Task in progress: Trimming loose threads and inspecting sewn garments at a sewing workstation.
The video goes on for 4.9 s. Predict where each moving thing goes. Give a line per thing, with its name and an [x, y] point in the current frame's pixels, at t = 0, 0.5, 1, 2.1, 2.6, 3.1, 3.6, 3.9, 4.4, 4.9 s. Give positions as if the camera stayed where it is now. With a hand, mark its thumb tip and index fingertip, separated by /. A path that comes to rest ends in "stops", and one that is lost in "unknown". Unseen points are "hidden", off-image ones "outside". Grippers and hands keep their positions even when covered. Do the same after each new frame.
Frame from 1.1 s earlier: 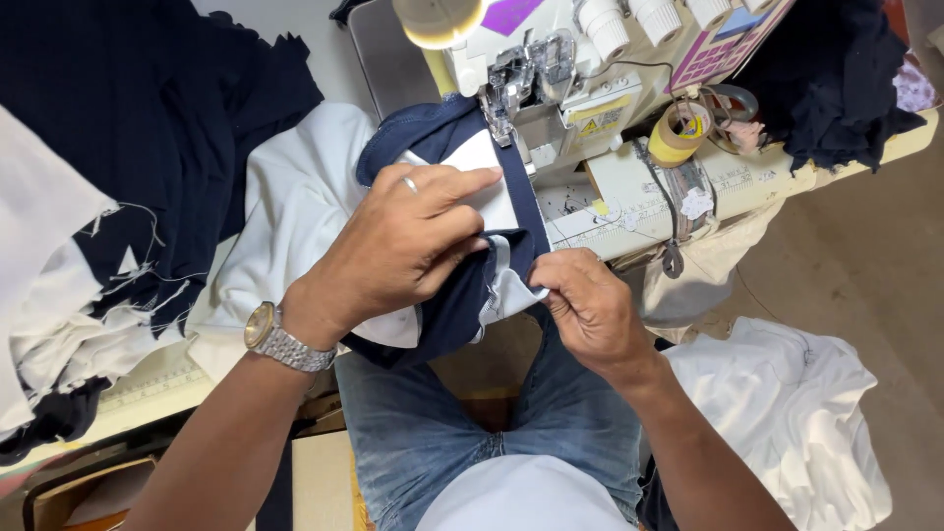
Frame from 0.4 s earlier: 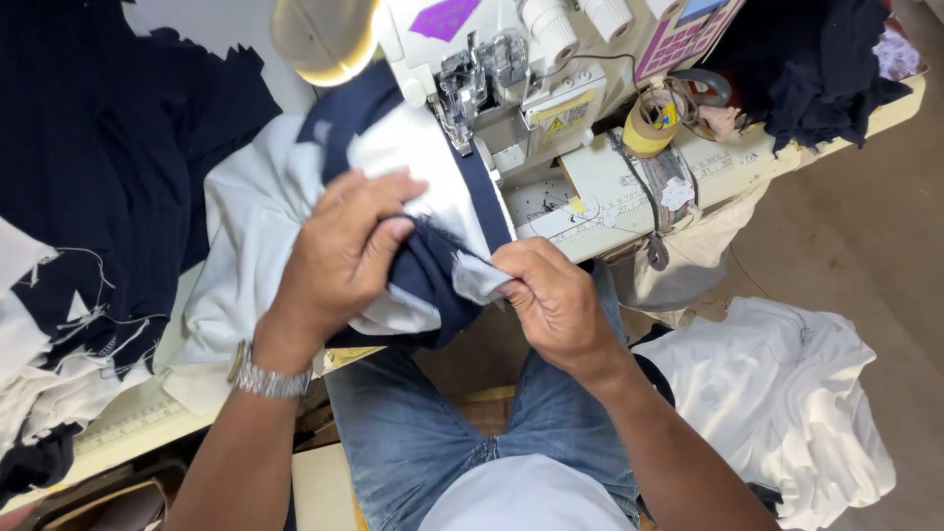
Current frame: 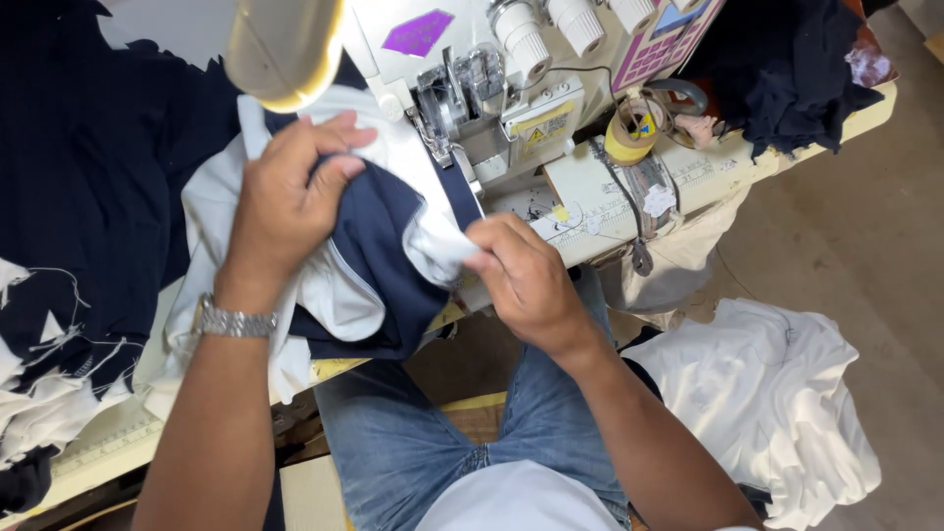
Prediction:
white and navy garment: [347, 221] [338, 223] [339, 222] [343, 208] [332, 212] [323, 211] [350, 225] [332, 220] stops
left hand: [358, 159]/[358, 152] [396, 231]/[387, 210] [379, 223]/[378, 219] [385, 234]/[383, 218] [392, 248]/[405, 218] [416, 275]/[423, 260] [359, 198]/[366, 187] [342, 181]/[346, 159] [419, 235]/[408, 231] [350, 268]/[356, 213]
right hand: [469, 254]/[465, 253] [479, 264]/[470, 253] [467, 235]/[452, 226] [477, 231]/[468, 225] [479, 246]/[472, 239] [470, 267]/[459, 253] [498, 282]/[492, 278] [467, 229]/[463, 238] [484, 285]/[472, 290] [469, 283]/[460, 277]

